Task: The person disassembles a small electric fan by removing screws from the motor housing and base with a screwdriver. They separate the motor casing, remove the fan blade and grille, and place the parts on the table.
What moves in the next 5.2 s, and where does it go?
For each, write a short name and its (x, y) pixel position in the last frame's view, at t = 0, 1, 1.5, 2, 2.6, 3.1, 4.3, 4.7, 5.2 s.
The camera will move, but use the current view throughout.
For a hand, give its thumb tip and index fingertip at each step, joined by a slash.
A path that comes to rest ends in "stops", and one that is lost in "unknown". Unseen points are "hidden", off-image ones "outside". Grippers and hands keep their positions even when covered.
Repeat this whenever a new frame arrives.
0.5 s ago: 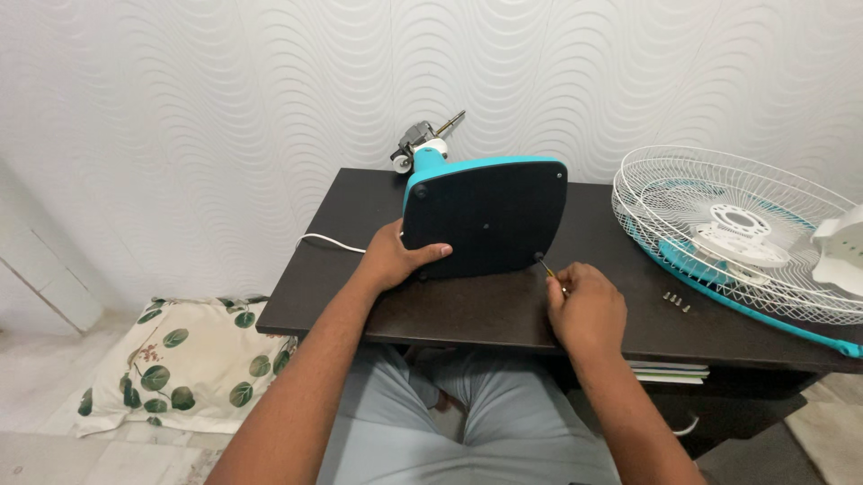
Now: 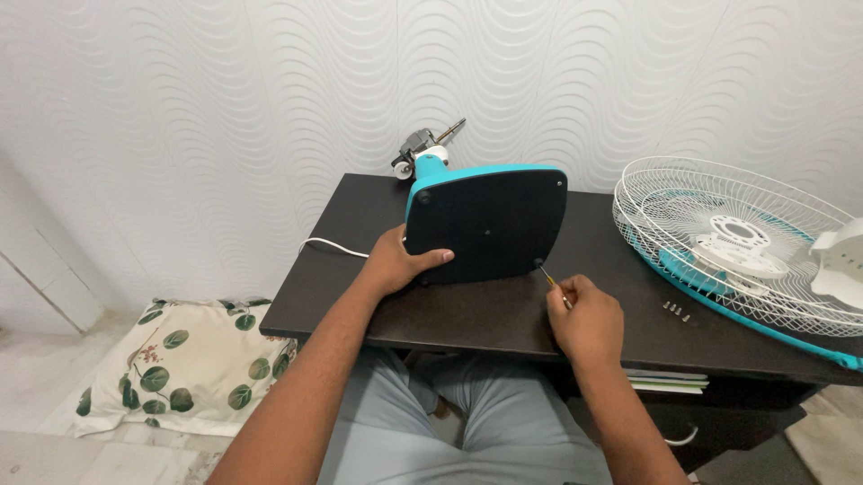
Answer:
right hand: (556, 289)/(562, 291) (559, 283)/(565, 280) (555, 287)/(560, 281) (558, 286)/(561, 280) (562, 285)/(563, 289) (554, 289)/(562, 280) (560, 292)/(566, 277) stops

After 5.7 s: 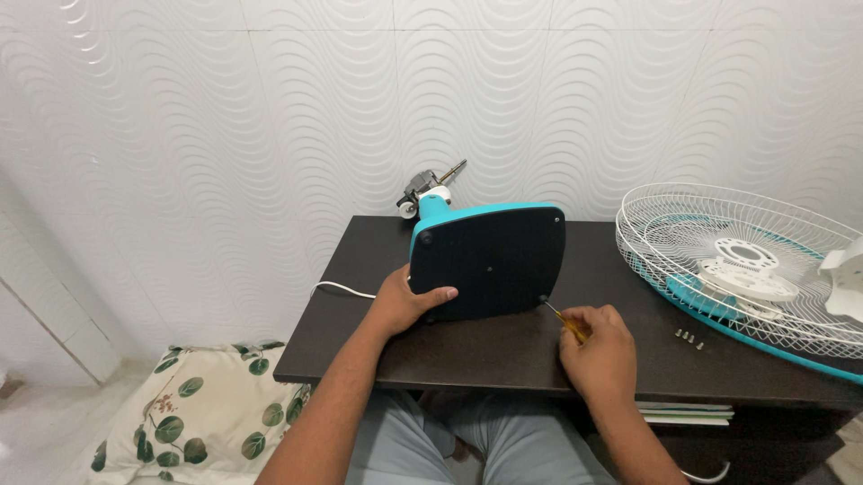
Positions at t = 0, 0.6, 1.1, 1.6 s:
yellow-handled screwdriver: (568, 323) (568, 321) (577, 306) (569, 286)
right hand: (567, 331)/(568, 317) (565, 326)/(571, 314) (571, 310)/(581, 319) (554, 279)/(568, 302)

